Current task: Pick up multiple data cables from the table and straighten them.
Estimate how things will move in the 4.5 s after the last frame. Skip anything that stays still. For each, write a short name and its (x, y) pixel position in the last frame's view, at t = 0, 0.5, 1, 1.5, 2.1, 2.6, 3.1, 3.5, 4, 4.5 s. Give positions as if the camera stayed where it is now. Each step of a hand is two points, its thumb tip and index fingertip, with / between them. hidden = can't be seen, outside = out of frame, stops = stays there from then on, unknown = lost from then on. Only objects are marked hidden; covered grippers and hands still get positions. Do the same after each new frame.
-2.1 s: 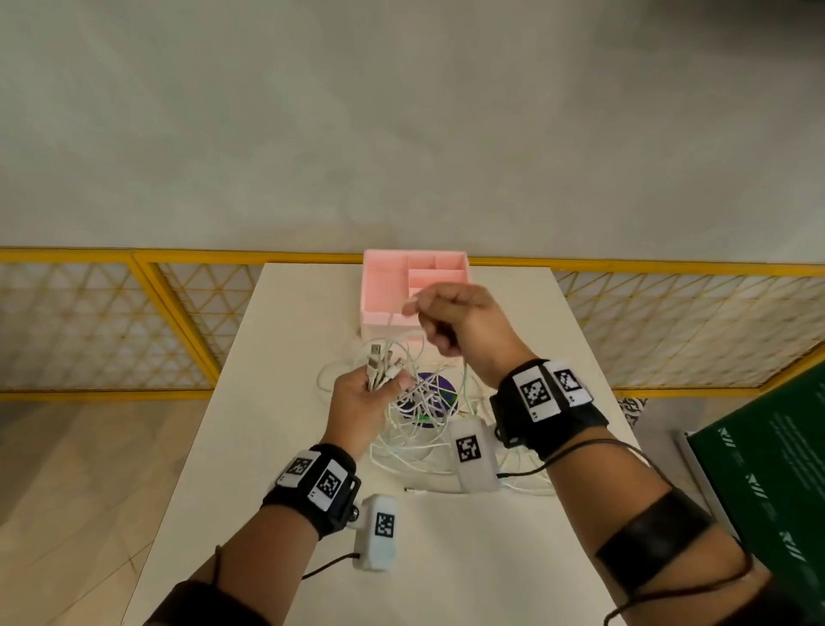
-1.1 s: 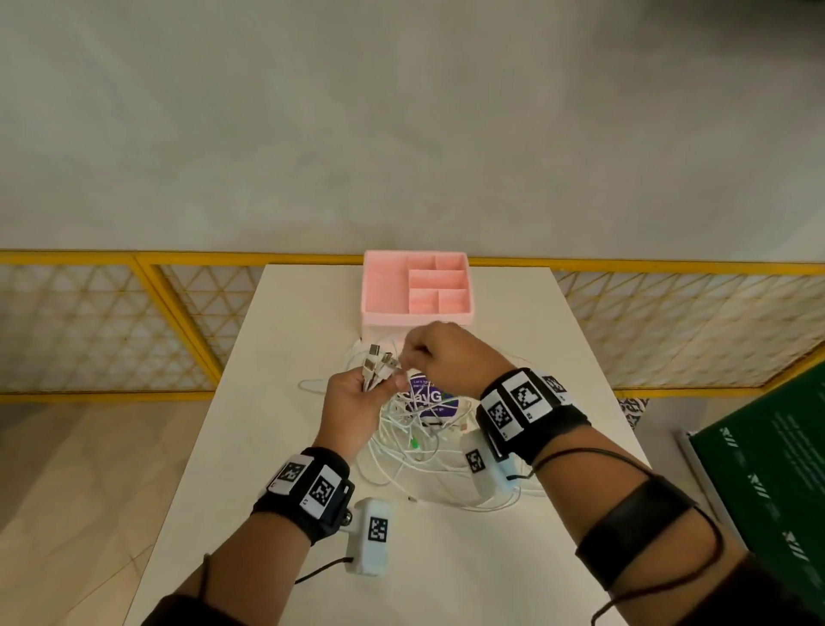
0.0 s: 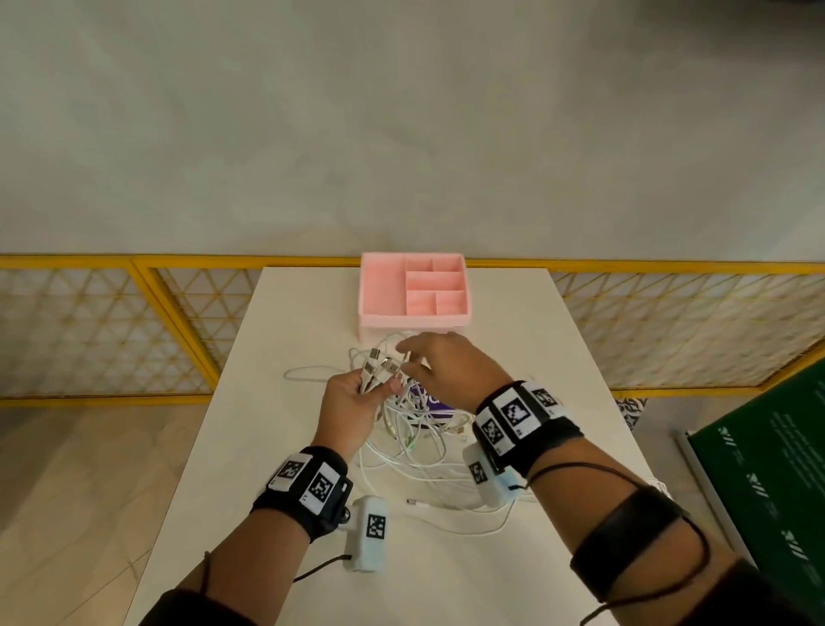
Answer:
bunch of white data cables: (407, 419) (398, 422) (400, 428) (395, 434) (395, 439) (402, 446) (415, 456) (423, 457) (387, 416) (422, 417)
left hand: (396, 381)/(397, 382) (391, 385)/(387, 387) (374, 375)/(371, 375) (388, 396)/(384, 397) (393, 402)/(391, 397) (358, 382)/(371, 399) (329, 350)/(348, 372) (348, 341)/(365, 365) (316, 332)/(321, 362) (289, 353)/(294, 381)
right hand: (403, 365)/(396, 349) (391, 351)/(395, 365) (454, 309)/(445, 322) (396, 390)/(398, 410) (419, 374)/(411, 389) (560, 248)/(547, 245) (681, 377)/(752, 367) (607, 427)/(620, 400) (401, 423)/(420, 445) (561, 410)/(576, 423)

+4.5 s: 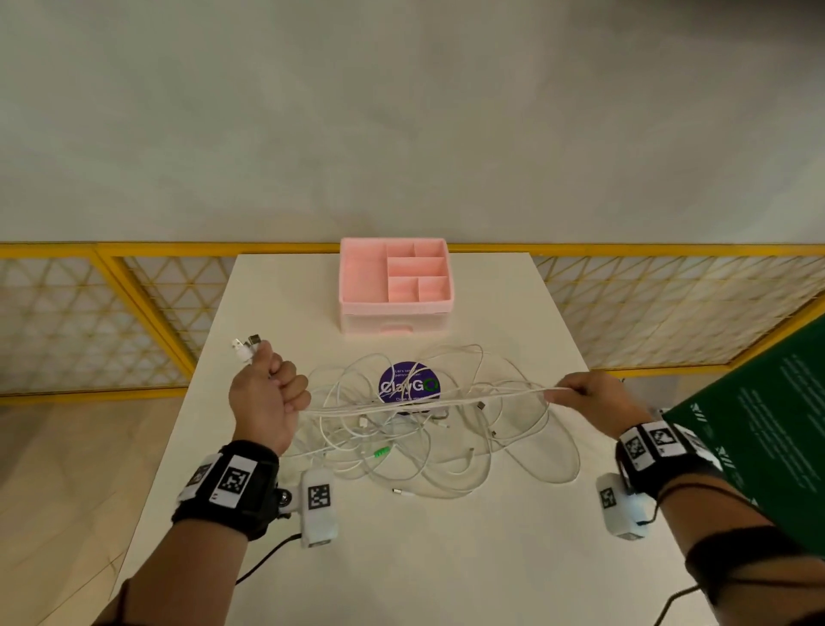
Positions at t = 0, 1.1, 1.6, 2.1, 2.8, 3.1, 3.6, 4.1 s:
bunch of white data cables: (406, 407) (362, 430) (346, 439) (336, 442) (328, 452) (318, 462) (344, 442) (361, 442)
left hand: (265, 344)/(271, 373) (312, 345)/(327, 377) (294, 367)/(308, 387) (321, 387)/(326, 414) (267, 418)/(267, 440) (267, 417)/(269, 444) (297, 382)/(301, 400) (294, 382)/(303, 389)
right hand: (544, 395)/(559, 407) (342, 446)/(349, 444) (350, 449)/(365, 463) (336, 451)/(337, 455) (346, 455)/(348, 459) (339, 420)/(322, 407) (332, 322)/(325, 341) (375, 401)/(372, 419)

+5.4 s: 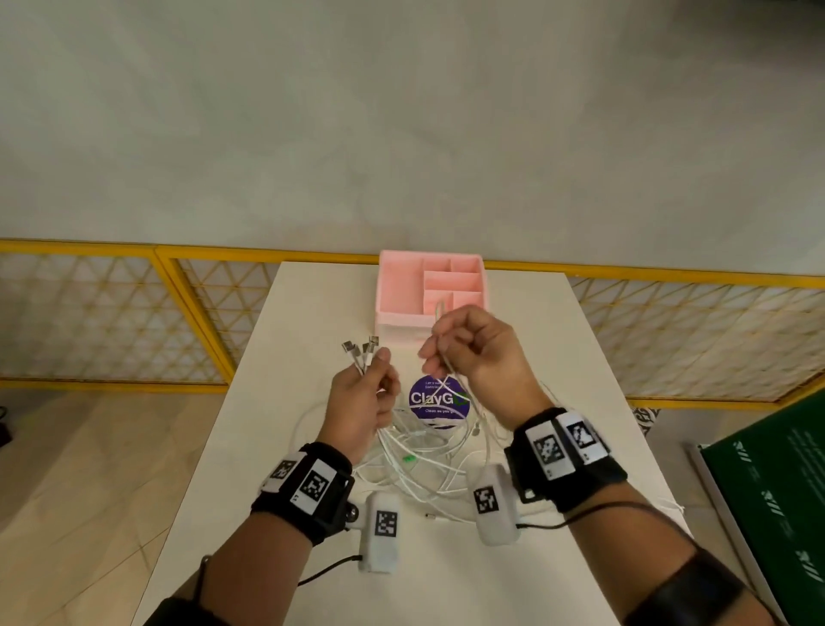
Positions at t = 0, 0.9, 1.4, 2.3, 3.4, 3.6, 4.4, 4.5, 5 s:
bunch of white data cables: (419, 458) (420, 463) (423, 467) (381, 424) (387, 413) (395, 403) (449, 427) (463, 431) (469, 462)
left hand: (387, 351)/(395, 375) (408, 411)/(406, 416) (365, 373)/(374, 382) (352, 335)/(367, 355) (325, 340)/(353, 363) (367, 354)/(375, 366) (312, 342)/(315, 356) (322, 354)/(325, 370) (339, 379)/(340, 395)
right hand: (445, 344)/(437, 335) (491, 273)/(491, 253) (684, 380)/(666, 365) (371, 440)/(379, 452) (393, 425)/(399, 449) (403, 411)/(410, 435) (601, 456)/(615, 477) (649, 439)/(647, 453) (725, 492)/(716, 507)

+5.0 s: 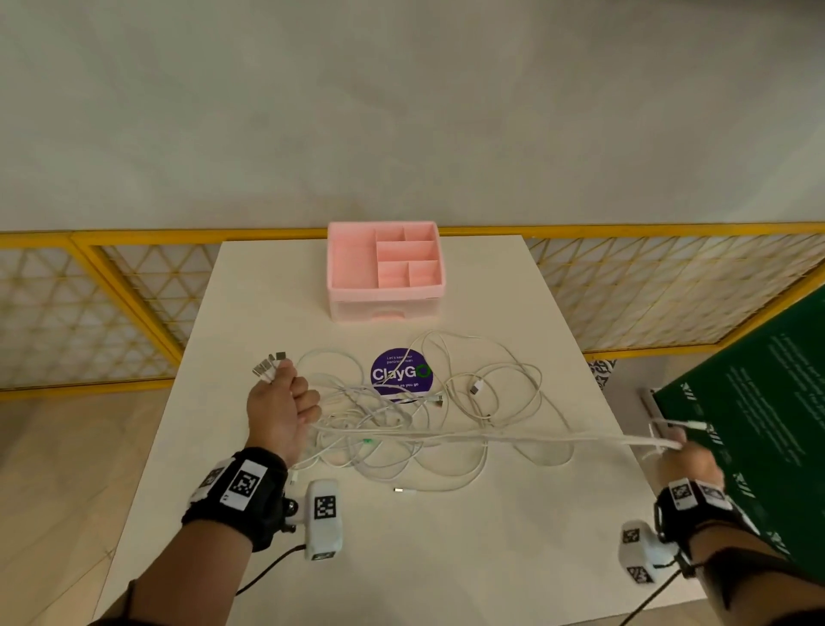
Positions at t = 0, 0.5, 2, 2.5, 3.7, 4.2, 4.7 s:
bunch of white data cables: (432, 435) (415, 453) (410, 451) (407, 441) (383, 433) (388, 436) (374, 436)
left hand: (288, 365)/(288, 382) (295, 346)/(295, 368) (335, 364)/(335, 382) (346, 353)/(354, 377) (313, 343)/(333, 351) (296, 338)/(309, 356) (328, 338)/(321, 360)
right hand: (673, 435)/(665, 449) (556, 466)/(580, 430) (532, 395)/(526, 401) (481, 255)/(463, 259) (417, 404)/(424, 429) (470, 349)/(476, 371) (408, 241)/(416, 225)

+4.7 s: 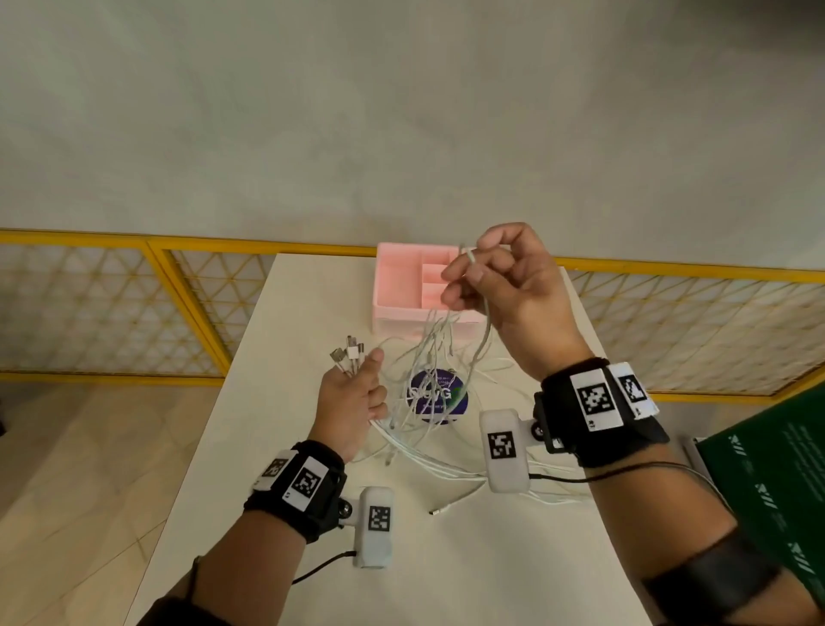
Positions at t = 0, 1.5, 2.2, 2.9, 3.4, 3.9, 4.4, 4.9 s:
bunch of white data cables: (419, 452) (420, 445) (425, 447) (418, 442) (432, 460) (443, 462) (406, 426) (437, 445)
left hand: (378, 352)/(371, 373) (413, 370)/(422, 364) (407, 394)/(408, 384) (415, 372)/(414, 368) (373, 375)/(380, 380) (351, 347)/(362, 365) (359, 330)/(372, 349) (293, 334)/(304, 352)
right hand: (469, 268)/(479, 253) (424, 375)/(429, 393) (547, 219)/(539, 227) (434, 363)/(431, 374) (689, 235)/(673, 235) (754, 468)/outside (394, 445)/(398, 406) (543, 493)/(564, 501)

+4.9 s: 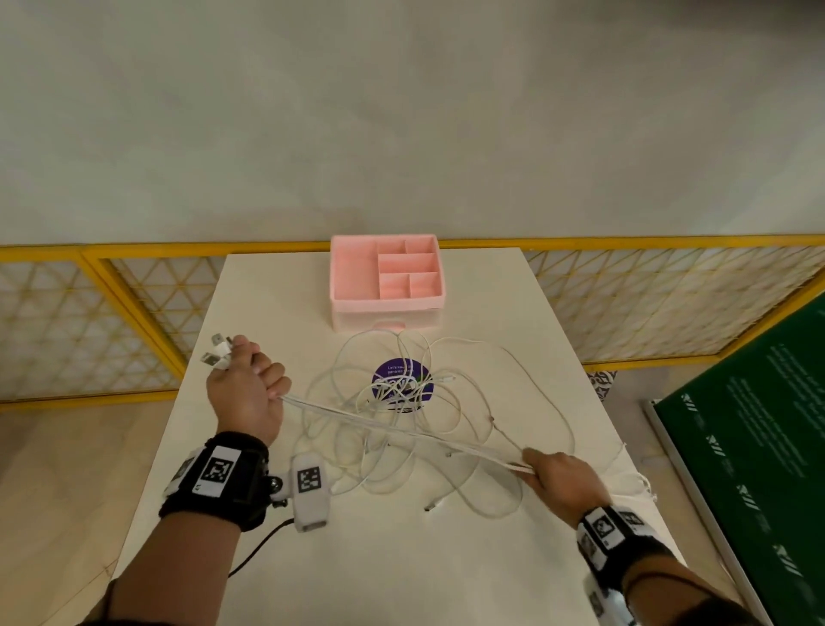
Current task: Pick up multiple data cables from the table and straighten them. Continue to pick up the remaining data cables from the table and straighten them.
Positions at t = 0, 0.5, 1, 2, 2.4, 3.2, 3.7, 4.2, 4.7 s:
bunch of white data cables: (400, 432) (436, 429) (383, 461) (341, 416) (345, 415) (424, 516) (399, 507) (391, 458) (383, 445)
left hand: (241, 336)/(254, 353) (271, 358)/(275, 380) (306, 362)/(309, 389) (300, 364)/(322, 380) (333, 376)/(346, 393) (350, 422)/(348, 442) (345, 413)/(346, 429) (335, 378)/(339, 399) (351, 363)/(365, 374)
right hand: (507, 467)/(529, 472) (609, 410)/(616, 432) (412, 479)/(418, 426) (343, 424)/(343, 439) (345, 427)/(340, 420) (518, 517)/(538, 511) (444, 492)/(442, 487) (470, 308)/(471, 313) (365, 364)/(364, 370)

